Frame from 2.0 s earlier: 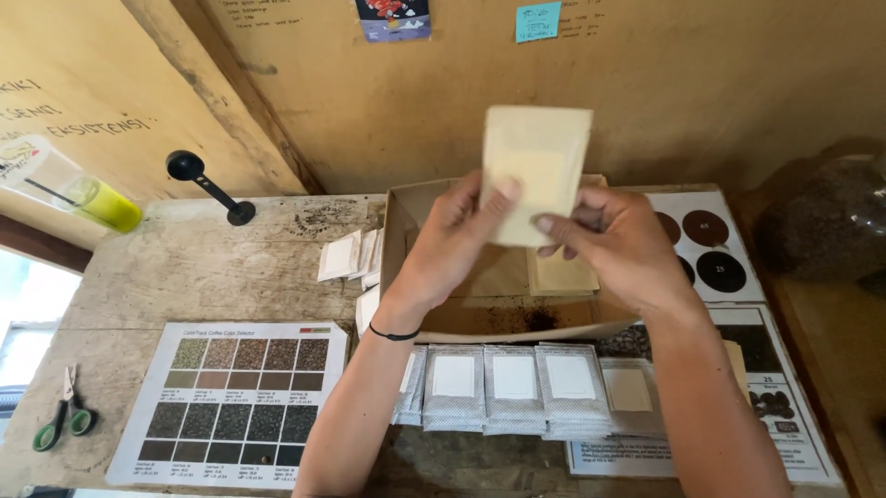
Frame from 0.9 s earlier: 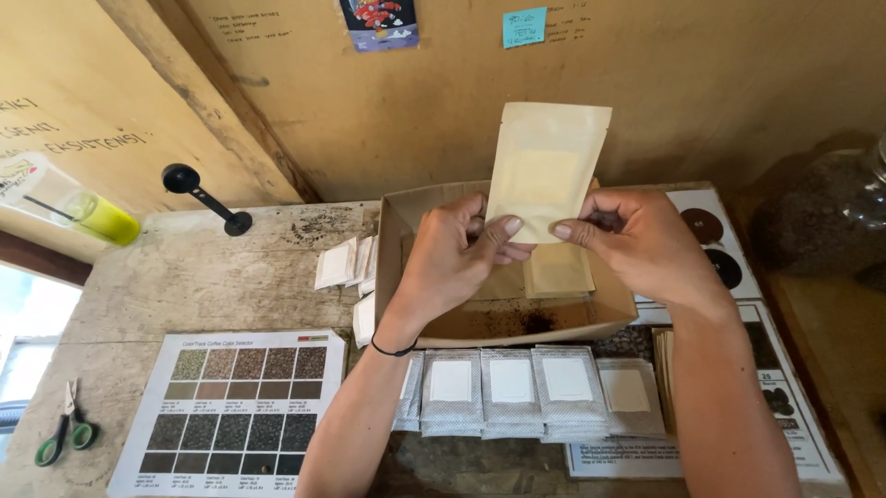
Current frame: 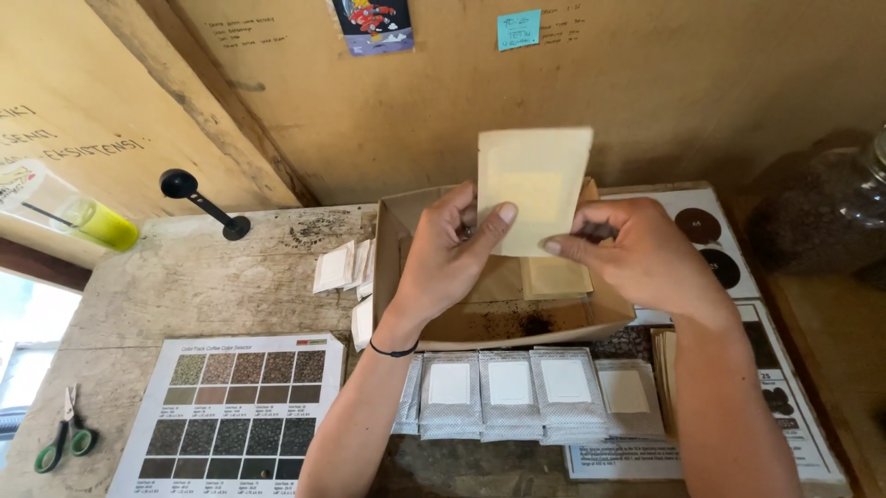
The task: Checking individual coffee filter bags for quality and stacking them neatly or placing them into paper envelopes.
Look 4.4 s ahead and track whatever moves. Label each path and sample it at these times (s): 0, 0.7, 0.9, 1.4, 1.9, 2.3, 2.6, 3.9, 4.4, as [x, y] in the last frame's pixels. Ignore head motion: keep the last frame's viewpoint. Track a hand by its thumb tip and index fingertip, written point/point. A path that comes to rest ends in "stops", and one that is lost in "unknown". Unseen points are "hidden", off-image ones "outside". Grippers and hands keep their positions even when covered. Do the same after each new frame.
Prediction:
filled kraft paper envelope: [532, 191] [552, 232] [551, 226] [525, 185] [543, 199] [544, 218] [544, 220] [555, 253] [564, 256]
left hand: [523, 201]/[526, 206] [540, 265]/[538, 257] [535, 263]/[537, 247] [528, 242]/[534, 220] [522, 226]/[525, 225] [531, 229]/[536, 218] [529, 228]/[482, 260] [547, 251]/[522, 254] [554, 265]/[546, 271]
right hand: [545, 242]/[558, 255] [578, 188]/[581, 203] [577, 192]/[589, 217] [542, 235]/[547, 227] [552, 220]/[546, 188] [556, 230]/[549, 199] [556, 233]/[560, 233] [653, 182]/[655, 195] [648, 185]/[652, 197]

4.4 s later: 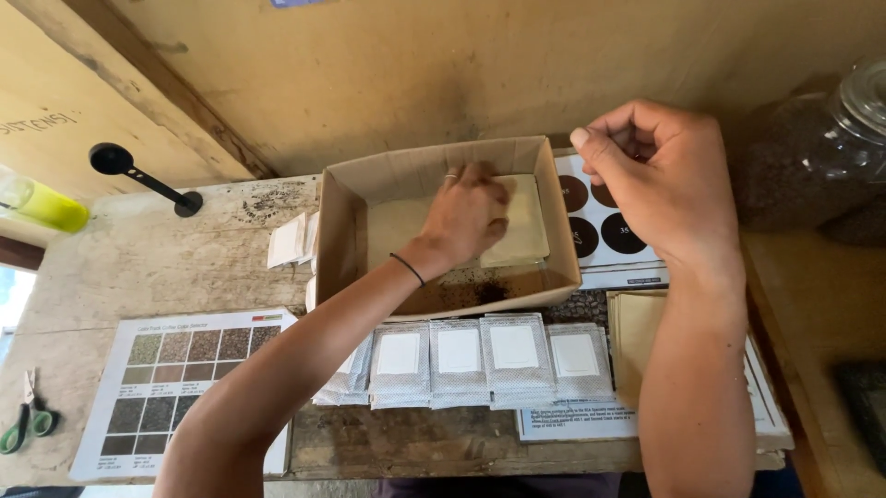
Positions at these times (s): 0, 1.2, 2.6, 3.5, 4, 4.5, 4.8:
empty kraft paper envelope: [642, 343] [642, 343] [678, 347] [673, 350] [677, 366] [629, 388] [552, 319]
left hand: [505, 228]/[496, 234] [511, 422]/[517, 394] [613, 419]/[616, 403] [607, 423]/[608, 408] [613, 403]/[624, 383] [593, 372]/[551, 387] [508, 321]/[495, 330]
right hand: [575, 136]/[580, 149] [635, 329]/[621, 321] [641, 404]/[651, 377] [654, 401]/[652, 380] [717, 388]/[727, 384] [686, 343]/[683, 330] [576, 238]/[585, 252]

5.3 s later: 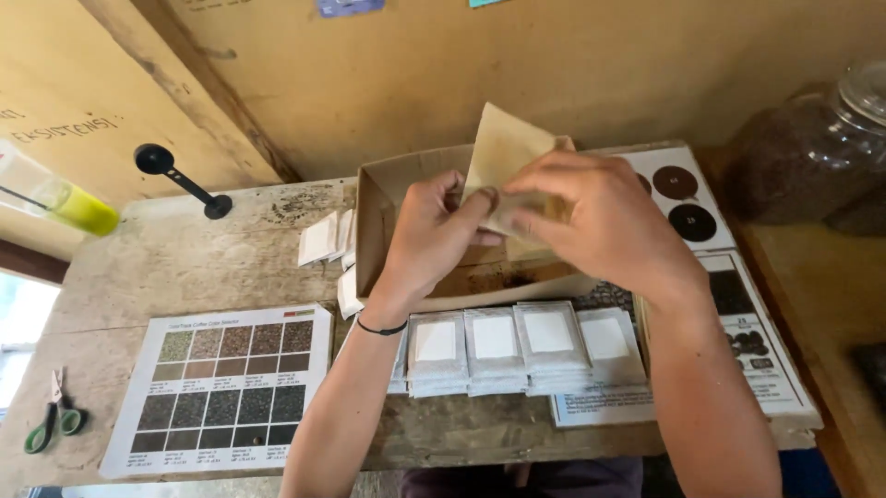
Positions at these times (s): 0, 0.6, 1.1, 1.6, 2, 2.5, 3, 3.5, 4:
empty kraft paper envelope: [509, 166] [494, 178] [495, 180] [501, 189] [493, 191] [512, 164] [499, 154] [505, 157] [506, 149]
left hand: [493, 193]/[481, 218] [515, 200]/[485, 213] [512, 201]/[509, 209] [509, 205]/[489, 228] [496, 197]/[490, 212] [461, 186]/[441, 190] [432, 156]/[429, 187] [441, 156]/[434, 186] [441, 156]/[438, 173]
right hand: [510, 221]/[501, 195] [522, 208]/[511, 189] [525, 223]/[515, 199] [537, 208]/[532, 192] [517, 227]/[503, 193] [558, 154]/[562, 163] [553, 157]/[555, 147] [554, 149]/[555, 131] [562, 130]/[577, 153]

